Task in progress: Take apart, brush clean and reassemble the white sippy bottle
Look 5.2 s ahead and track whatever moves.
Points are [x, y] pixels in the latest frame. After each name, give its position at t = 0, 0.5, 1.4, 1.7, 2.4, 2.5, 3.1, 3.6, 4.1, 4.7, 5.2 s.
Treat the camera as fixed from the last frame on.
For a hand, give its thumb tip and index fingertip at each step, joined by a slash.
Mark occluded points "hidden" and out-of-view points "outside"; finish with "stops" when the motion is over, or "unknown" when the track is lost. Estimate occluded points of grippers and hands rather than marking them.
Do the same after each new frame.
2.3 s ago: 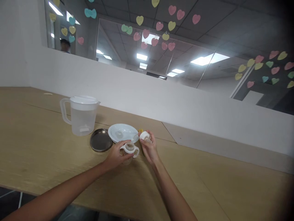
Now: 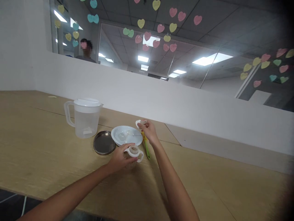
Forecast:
translucent pitcher with white lid: [87, 118] [87, 118] [87, 118] [87, 118] [87, 116] [87, 116] [91, 115] [108, 114] [114, 120] [118, 125] [109, 112]
white screw collar: [139, 124] [144, 120] [133, 138] [133, 141] stops
clear silicone spout: [143, 123] [128, 134] stops
left hand: [136, 158]/[134, 145] [136, 158]/[134, 144] [137, 158]/[135, 144] [137, 158]/[133, 139] [96, 126]/[78, 120] [97, 126]/[78, 120] [96, 127]/[77, 119] [104, 127]/[94, 112] [107, 129]/[102, 116] [107, 132]/[101, 117] [107, 129]/[90, 113]
right hand: [138, 123]/[140, 122] [141, 121]/[146, 123] [133, 141]/[134, 135] [131, 141]/[134, 141] [134, 141]/[134, 145] [134, 141]/[133, 145] [134, 138]/[132, 140] [137, 126]/[134, 124] [138, 126]/[134, 124] [138, 133]/[137, 135] [142, 119]/[140, 120]

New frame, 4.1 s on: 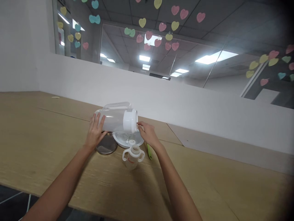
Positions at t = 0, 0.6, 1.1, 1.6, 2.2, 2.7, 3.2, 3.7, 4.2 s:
translucent pitcher with white lid: [116, 120] [120, 125] [111, 112] [96, 113] [94, 116] [92, 116] stops
yellow sponge brush with green handle: [149, 150] [149, 150] [149, 150] [149, 150] [149, 150] [149, 150] [147, 143] [158, 139] [145, 134]
thin straw with white weight: hidden hidden hidden hidden hidden [129, 133] [129, 133] [128, 132] [125, 128]
left hand: [109, 129]/[104, 116] [109, 132]/[104, 117] [109, 129]/[93, 113] [101, 127]/[83, 118] [99, 127]/[80, 120] [98, 126]/[81, 118] [131, 134]/[132, 132] [130, 133]/[132, 132] [119, 130]/[124, 126]
right hand: [140, 126]/[136, 124] [140, 133]/[139, 135] [144, 120]/[142, 120] [149, 123]/[147, 124] [140, 133]/[138, 131] [142, 130]/[141, 128] [146, 147]/[148, 145] [154, 142]/[154, 140] [144, 143]/[141, 136]

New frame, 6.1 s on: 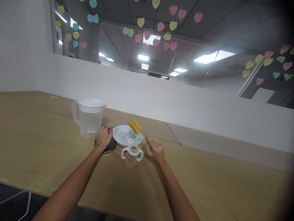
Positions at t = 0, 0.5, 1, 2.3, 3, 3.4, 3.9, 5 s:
yellow sponge brush with green handle: [142, 134] [142, 135] [141, 138] [140, 139] [142, 136] [141, 139] [139, 142] [140, 136]
clear dome cap: [123, 136] [123, 136] [121, 136] [122, 129] [120, 130] [120, 133] [121, 134] [117, 131]
thin straw with white weight: [108, 131] [105, 139] [105, 139] [105, 139] [105, 139] [105, 139] [105, 139] hidden
left hand: [112, 129]/[112, 130] [124, 136]/[123, 137] [125, 137]/[125, 136] [124, 129]/[123, 128] [123, 131]/[125, 131] [124, 132]/[121, 125] [126, 134]/[125, 128] [121, 130]/[119, 125]
right hand: [148, 143]/[145, 137] [148, 143]/[145, 137] [146, 144]/[144, 139] [147, 145]/[144, 140] [147, 143]/[145, 138] [147, 144]/[145, 139] [146, 147]/[146, 146] [147, 143]/[145, 141]

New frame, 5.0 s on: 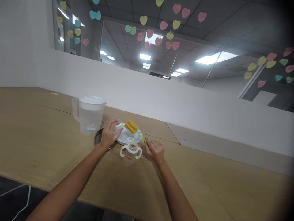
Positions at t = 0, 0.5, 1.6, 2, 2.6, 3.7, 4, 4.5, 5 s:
clear dome cap: [118, 129] [107, 128] [108, 130] [108, 131] [108, 130] [109, 131] stops
left hand: [121, 128]/[119, 123] [108, 129]/[105, 120] [108, 135]/[108, 125] [108, 134]/[108, 125] [110, 131]/[107, 124] [108, 136]/[108, 125] [112, 135]/[109, 125] [108, 137]/[109, 126] [106, 135]/[108, 128]

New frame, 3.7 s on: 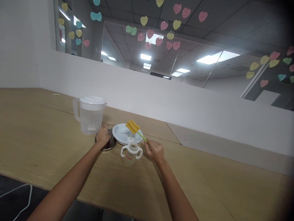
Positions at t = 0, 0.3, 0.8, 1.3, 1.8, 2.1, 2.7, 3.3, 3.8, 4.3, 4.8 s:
clear silicone spout: [128, 133] [128, 133] [128, 133] [128, 133] [128, 133] [128, 133] [131, 132] [128, 127] [114, 129] [103, 130] [106, 134]
left hand: [108, 136]/[108, 126] [112, 135]/[109, 125] [108, 137]/[110, 126] [106, 135]/[109, 128] [107, 138]/[110, 129] [108, 132]/[110, 120] [134, 133]/[132, 134] [124, 129]/[129, 125] [118, 127]/[118, 125] [107, 127]/[107, 129] [111, 133]/[110, 133]

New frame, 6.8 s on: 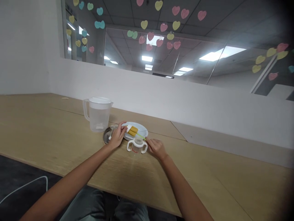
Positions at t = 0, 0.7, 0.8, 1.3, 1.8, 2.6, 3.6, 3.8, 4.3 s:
yellow sponge brush with green handle: [140, 136] [146, 129] [146, 130] [145, 130] [145, 130] [144, 130] [144, 131] [144, 130] hidden
white screw collar: [128, 128] [115, 129] [114, 130] [115, 138] [115, 138] [118, 137] hidden hidden hidden
left hand: [126, 128]/[126, 123] [115, 126]/[114, 127] [117, 129]/[115, 128] [120, 139]/[118, 132] [120, 138]/[117, 133] [117, 132]/[117, 128] [117, 131]/[119, 127] [118, 132]/[119, 129] [119, 131]/[118, 130]
right hand: [147, 142]/[145, 138] [152, 137]/[150, 135] stops

